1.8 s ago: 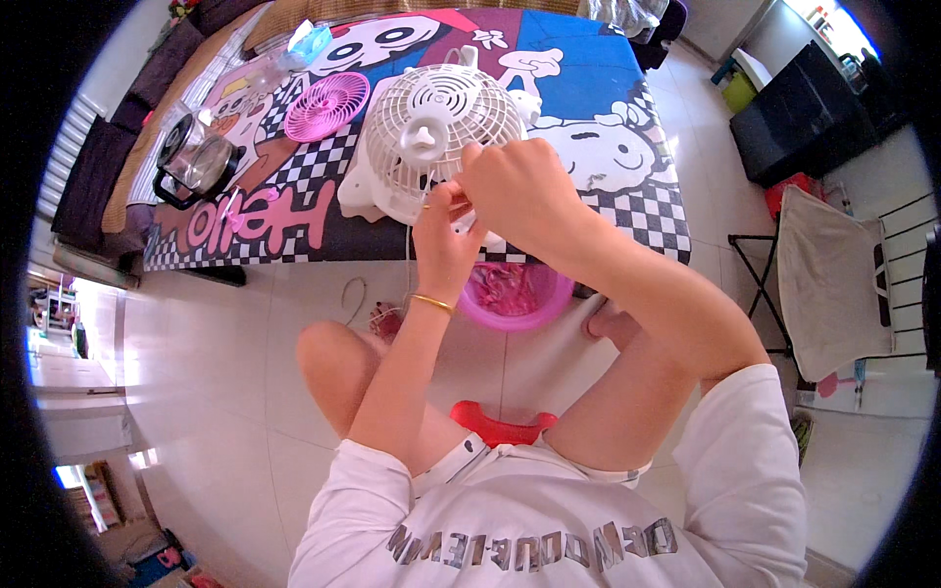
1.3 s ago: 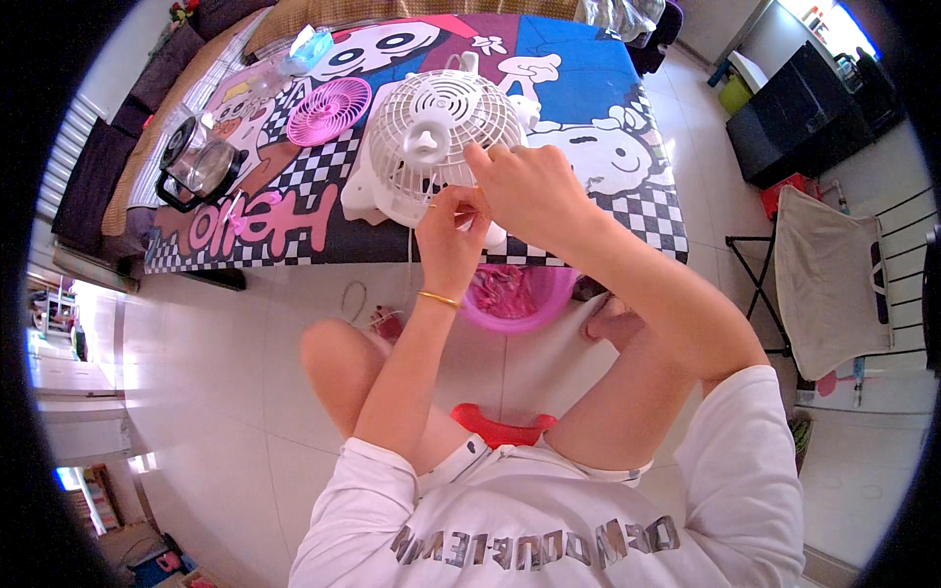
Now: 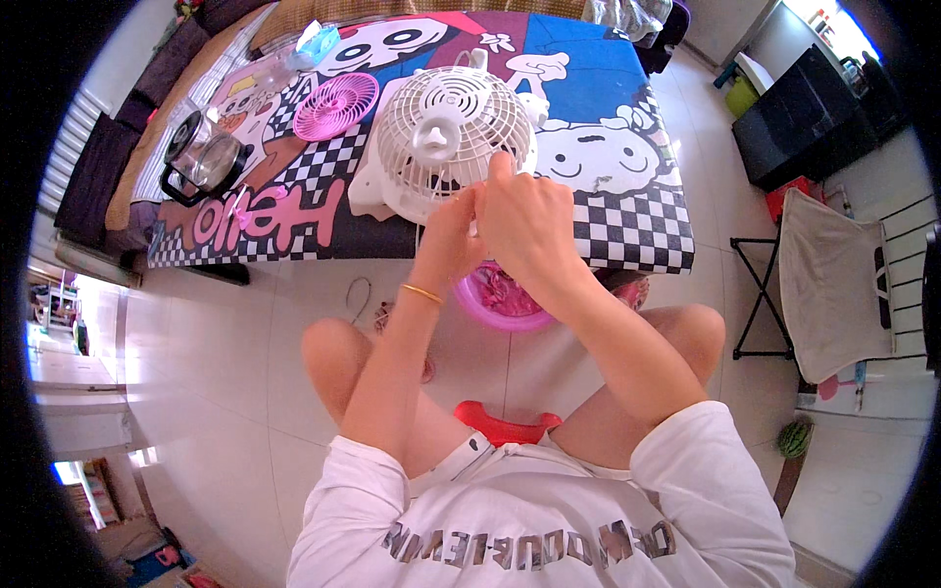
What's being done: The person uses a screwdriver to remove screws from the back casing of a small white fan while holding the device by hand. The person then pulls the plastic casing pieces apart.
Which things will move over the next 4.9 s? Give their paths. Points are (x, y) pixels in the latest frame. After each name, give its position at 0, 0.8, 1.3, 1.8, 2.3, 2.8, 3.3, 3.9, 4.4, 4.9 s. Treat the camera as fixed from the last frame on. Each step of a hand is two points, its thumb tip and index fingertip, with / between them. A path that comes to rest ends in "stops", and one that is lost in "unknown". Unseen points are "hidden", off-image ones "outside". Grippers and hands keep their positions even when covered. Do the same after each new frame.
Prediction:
yellow-handled screwdriver: hidden (492, 188) (488, 190) (494, 186) (520, 170) (645, 165) (607, 182) (595, 176) (575, 181) (568, 186)
left hand: (495, 208)/(491, 200) (488, 203)/(484, 201) (490, 208)/(493, 203) (489, 212)/(497, 202) (495, 218)/(500, 189) (501, 235)/(521, 217) (511, 248)/(531, 234) (472, 252)/(487, 239) (400, 203)/(407, 200) (430, 210)/(435, 200)
right hand: (484, 185)/(505, 184) (482, 181)/(512, 189) (493, 195)/(497, 177) (493, 207)/(501, 178) (530, 149)/(538, 141) (645, 122)/(635, 138) (598, 193)/(600, 187) (578, 179)/(585, 178) (549, 192)/(547, 188) (535, 194)/(534, 194)

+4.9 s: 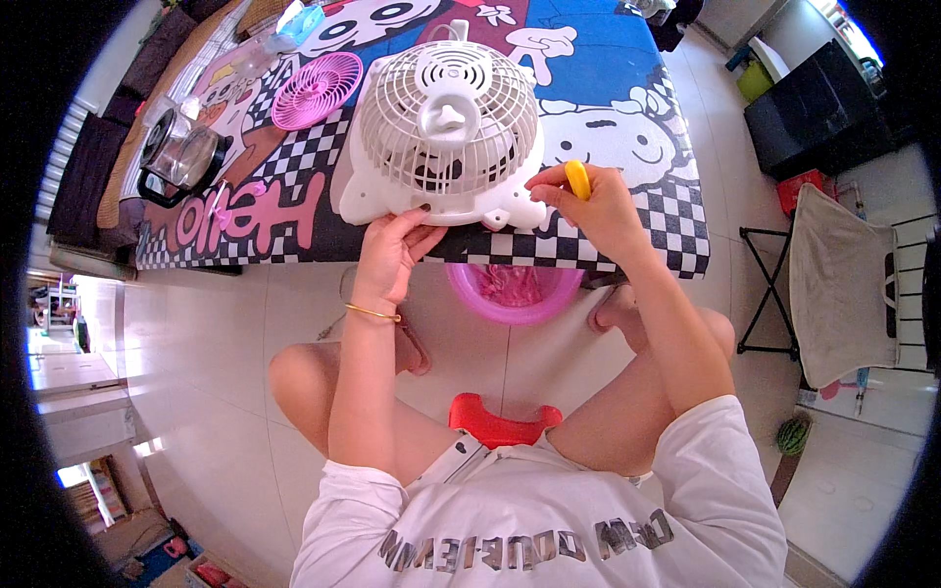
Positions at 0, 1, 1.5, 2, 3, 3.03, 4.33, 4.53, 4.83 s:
small white fan: (447, 134) (457, 148) stops
yellow-handled screwdriver: (576, 181) (528, 215) (521, 210) (519, 209) (530, 202) (525, 205) (517, 204) stops
left hand: (420, 206)/(427, 193) (471, 231)/(472, 219) stops
right hand: (539, 189)/(537, 188) (497, 220)/(515, 214) (493, 218)/(515, 213) (491, 219)/(510, 212) (526, 187)/(536, 180) (520, 193)/(532, 184) (503, 202)/(519, 184) (499, 201)/(515, 183) (508, 194)/(515, 183)

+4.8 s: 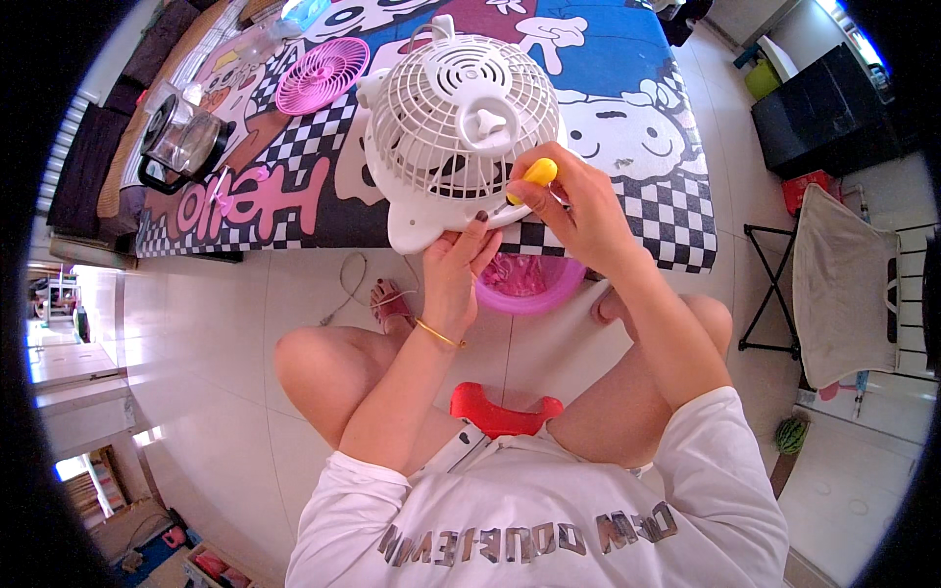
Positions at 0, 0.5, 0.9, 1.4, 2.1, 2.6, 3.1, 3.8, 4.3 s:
yellow-handled screwdriver: (525, 188) (526, 177) (521, 164) (531, 176) (528, 176) (530, 184) (530, 182) (510, 190) (509, 186)
right hand: (517, 182)/(523, 171) (520, 179)/(529, 151) (512, 183)/(524, 169) (520, 187)/(532, 147) (515, 183)/(538, 153) (536, 146)/(541, 135) (533, 178)/(549, 154) (515, 178)/(526, 144) (525, 178)/(522, 151)

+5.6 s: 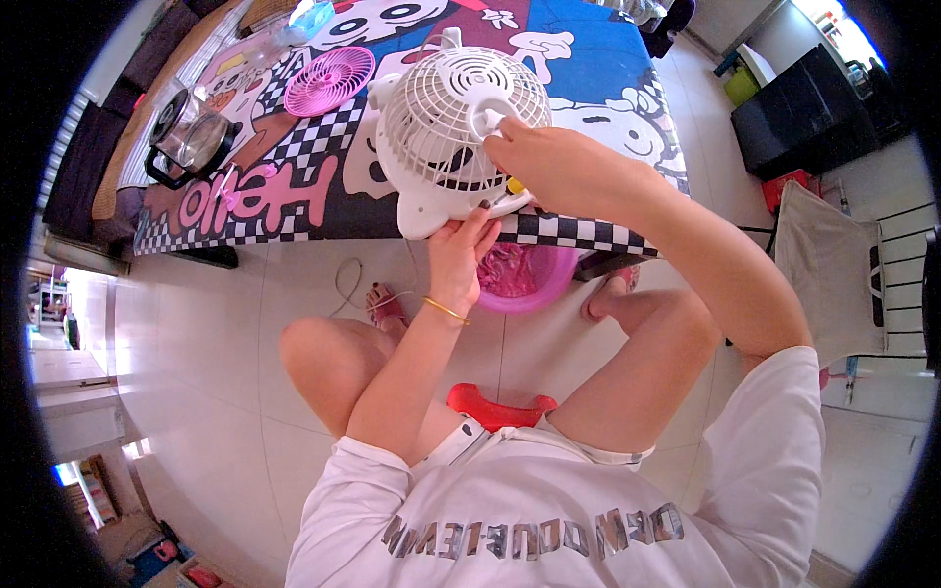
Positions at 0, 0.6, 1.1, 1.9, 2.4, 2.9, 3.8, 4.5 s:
right hand: (523, 180)/(514, 160) (525, 176)/(530, 162) (515, 187)/(500, 169) (533, 181)/(524, 159) (520, 190)/(490, 168) (511, 175)/(517, 149) stops

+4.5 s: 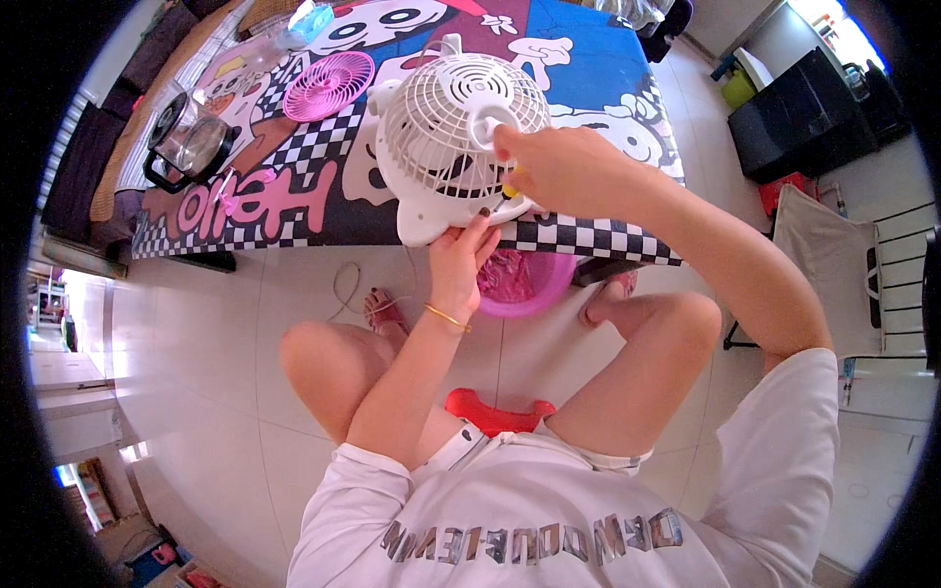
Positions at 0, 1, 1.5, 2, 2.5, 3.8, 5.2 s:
right hand: (524, 174)/(523, 155) (524, 187)/(501, 154) (515, 162)/(520, 146) (515, 191)/(486, 170) (522, 168)/(527, 159) (533, 187)/(533, 181) (521, 201)/(513, 190)

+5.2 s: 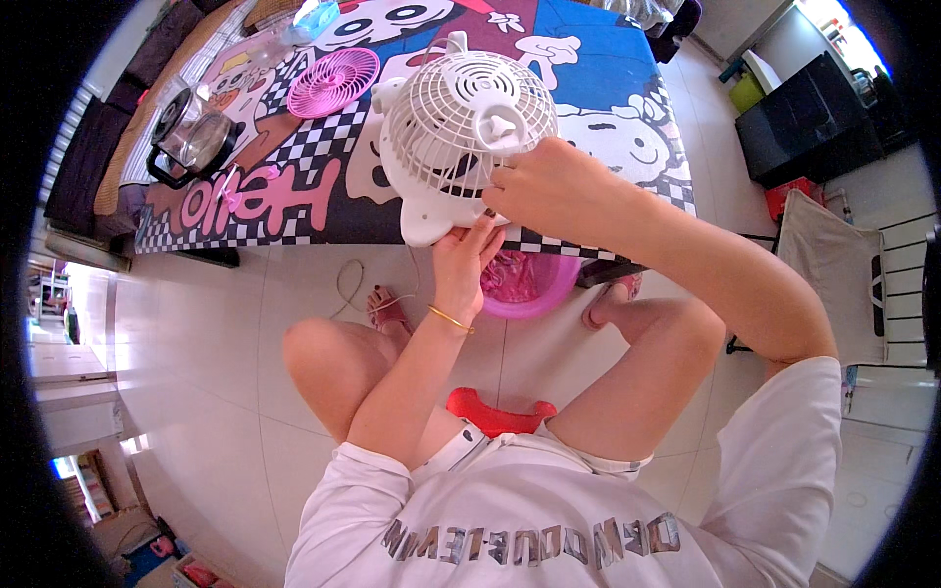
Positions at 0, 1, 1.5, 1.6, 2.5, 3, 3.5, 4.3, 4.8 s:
yellow-handled screwdriver: hidden hidden (515, 192) (515, 189) (621, 127) (605, 176) (609, 169) (575, 170) (521, 210)
left hand: (487, 213)/(484, 208) (487, 213)/(483, 208) (487, 214)/(483, 209) (487, 214)/(484, 207) (493, 212)/(488, 203) (475, 216)/(485, 207) (402, 209)/(432, 204) (501, 242)/(505, 228) (504, 242)/(505, 228)
right hand: (525, 203)/(516, 192) (520, 197)/(509, 189) (544, 192)/(530, 177) (541, 188)/(532, 175) (615, 124)/(620, 135) (596, 189)/(602, 171) (605, 180)/(611, 174) (562, 176)/(562, 175) (512, 224)/(516, 215)

